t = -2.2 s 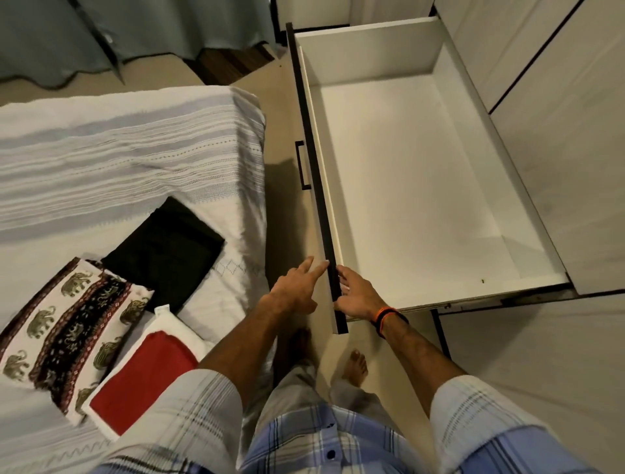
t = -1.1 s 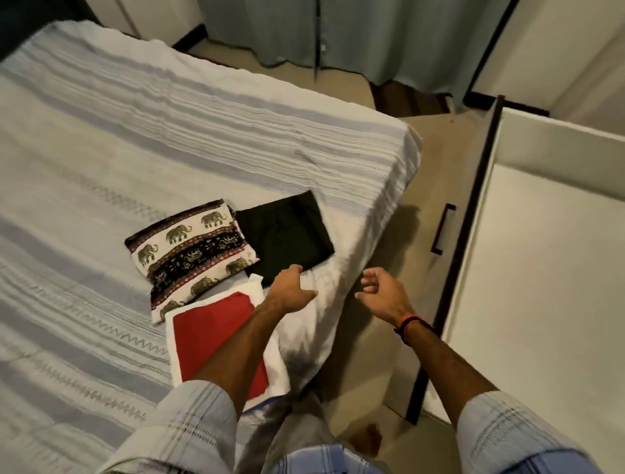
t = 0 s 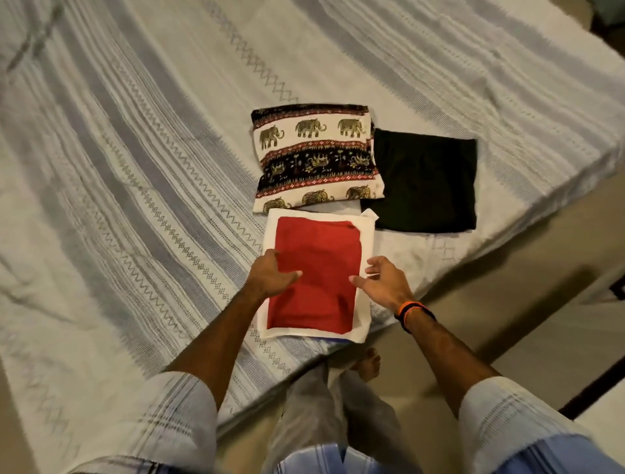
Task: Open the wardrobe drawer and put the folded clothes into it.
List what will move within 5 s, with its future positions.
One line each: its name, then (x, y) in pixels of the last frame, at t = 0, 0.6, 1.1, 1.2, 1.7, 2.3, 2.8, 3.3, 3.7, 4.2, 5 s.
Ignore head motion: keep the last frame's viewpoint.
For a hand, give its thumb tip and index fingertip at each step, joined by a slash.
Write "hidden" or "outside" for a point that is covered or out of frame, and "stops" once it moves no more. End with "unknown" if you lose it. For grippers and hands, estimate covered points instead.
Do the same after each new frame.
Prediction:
folded red and white clothes stack: (315, 275) (314, 270) (314, 272) (317, 273) (410, 279) outside outside outside outside outside outside
left hand: (303, 273)/(277, 254) (296, 262)/(290, 253) (295, 262)/(293, 253) (296, 262)/(294, 251) (393, 250)/(388, 235) outside outside outside outside outside outside
right hand: (349, 277)/(368, 262) (329, 251)/(352, 252) (327, 250)/(346, 247) (331, 251)/(350, 246) (449, 256)/(460, 250) outside outside outside outside outside outside

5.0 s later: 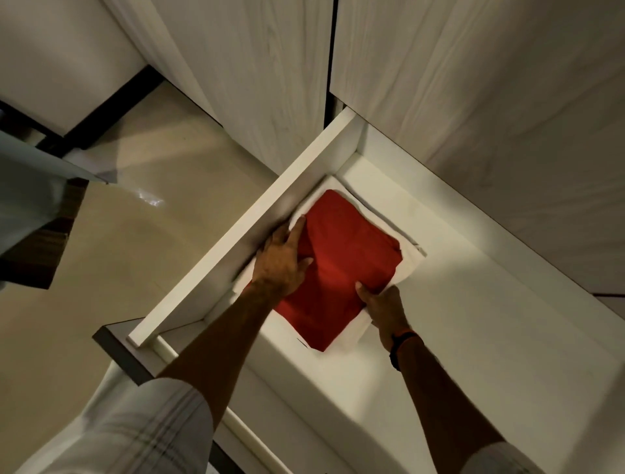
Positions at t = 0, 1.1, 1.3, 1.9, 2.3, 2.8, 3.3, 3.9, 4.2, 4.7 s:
left hand: (310, 259)/(298, 215) outside outside outside outside outside outside outside outside outside
right hand: (354, 281)/(371, 280) outside outside outside outside outside outside outside outside outside

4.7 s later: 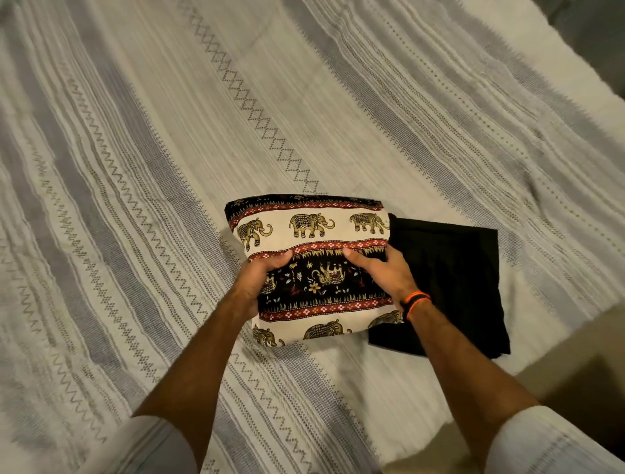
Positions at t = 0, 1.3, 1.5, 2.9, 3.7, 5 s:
folded elephant-print garment: (314, 269) outside outside outside outside outside
left hand: (296, 256)/(295, 264) outside outside outside outside outside
right hand: (343, 249)/(357, 241) outside outside outside outside outside

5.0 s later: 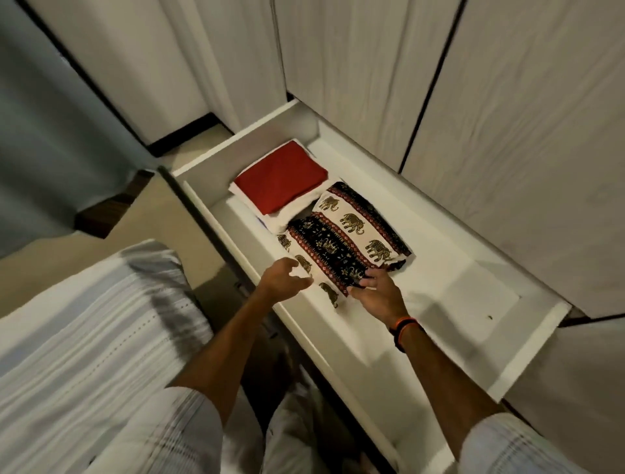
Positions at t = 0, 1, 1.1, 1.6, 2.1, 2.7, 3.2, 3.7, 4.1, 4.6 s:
folded black garment: outside outside outside outside outside outside (226, 413) (388, 313) (414, 327) (418, 317)
left hand: (312, 278)/(297, 264) outside outside outside outside outside (169, 446)/(156, 421) (355, 303)/(336, 289) (387, 304)/(376, 290) (397, 321)/(381, 312)
right hand: (347, 288)/(363, 273) outside outside outside/(141, 466) outside outside (236, 374)/(240, 337) (423, 289)/(430, 266) (451, 319)/(465, 302) (447, 305)/(456, 281)

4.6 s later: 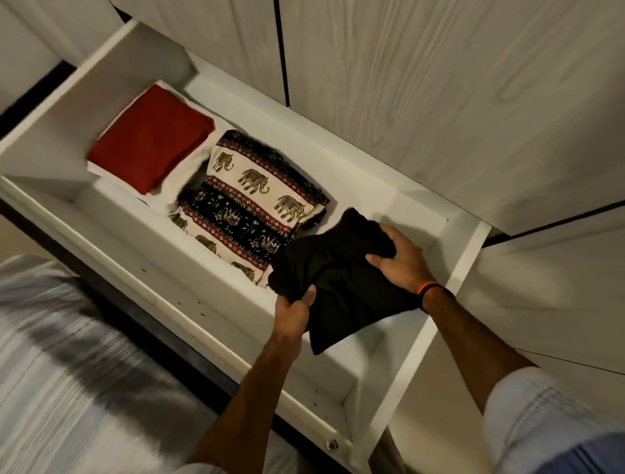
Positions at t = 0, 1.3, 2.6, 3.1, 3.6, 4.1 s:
white wardrobe drawer with black handle: (249, 235) (249, 235) (142, 259) (172, 229) (228, 176) (257, 135)
left hand: (316, 292)/(300, 284) (284, 301)/(273, 276) (150, 387)/(171, 327) (168, 375)/(193, 302) (219, 307)/(241, 237) (264, 243)/(287, 177)
right hand: (366, 259)/(374, 227) (326, 316)/(342, 284) (189, 422)/(216, 377) (210, 397)/(242, 351) (260, 339)/(295, 285) (300, 264)/(338, 211)

